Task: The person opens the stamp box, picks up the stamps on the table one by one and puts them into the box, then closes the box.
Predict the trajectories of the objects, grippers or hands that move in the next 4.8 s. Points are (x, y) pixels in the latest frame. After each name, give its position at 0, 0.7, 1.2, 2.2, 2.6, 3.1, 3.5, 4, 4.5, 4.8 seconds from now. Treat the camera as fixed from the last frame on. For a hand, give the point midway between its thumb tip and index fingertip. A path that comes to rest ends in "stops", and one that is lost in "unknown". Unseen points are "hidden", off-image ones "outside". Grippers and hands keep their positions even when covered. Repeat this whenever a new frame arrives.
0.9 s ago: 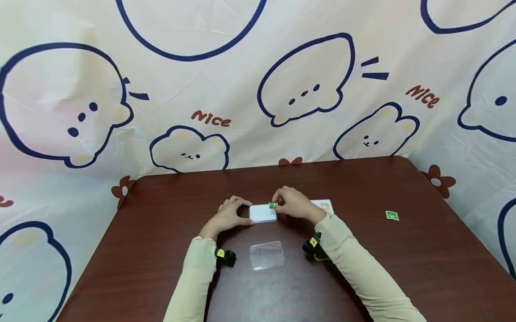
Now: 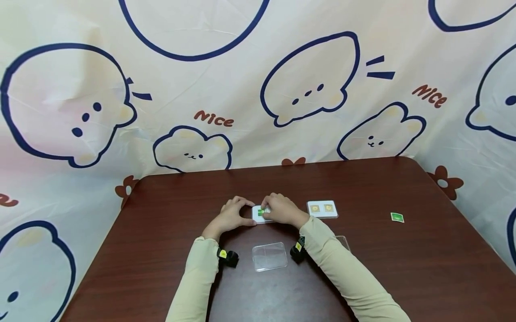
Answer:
green stamp: (397, 217) (397, 217) (397, 217) (397, 217) (397, 216) (397, 217) (390, 209) (362, 197) (321, 196) (301, 200)
right hand: (258, 213) (270, 205) (317, 197) (392, 214) (393, 216) (392, 218) (384, 211) (357, 199) (319, 198) (298, 201)

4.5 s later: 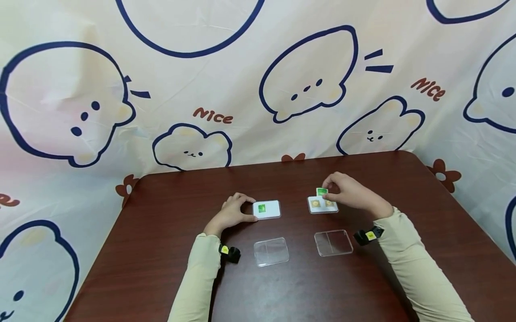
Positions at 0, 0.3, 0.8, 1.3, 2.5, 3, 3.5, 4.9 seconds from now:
green stamp: (322, 191) (301, 196) (280, 204) (273, 208) stops
clear plastic lid: (271, 251) (271, 251) (271, 251) (271, 251) (271, 251) (271, 251) (271, 253) (266, 210)
right hand: (319, 193) (299, 197) (276, 205) (269, 208) (269, 237) (274, 252) (273, 251) (267, 209)

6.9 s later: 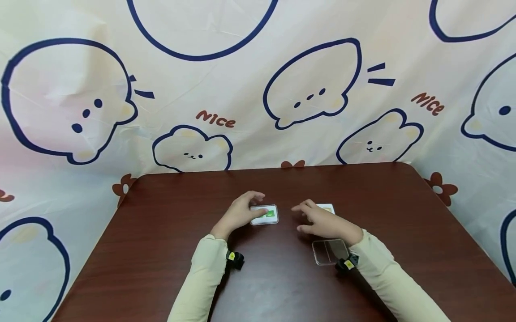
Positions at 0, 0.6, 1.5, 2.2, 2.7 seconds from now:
clear plastic lid: (331, 251) (333, 250) (337, 231) (326, 211) (324, 211)
left hand: (262, 203) (304, 208) (305, 213) stops
right hand: (289, 218) (331, 248) (336, 232) (327, 211) (324, 210)

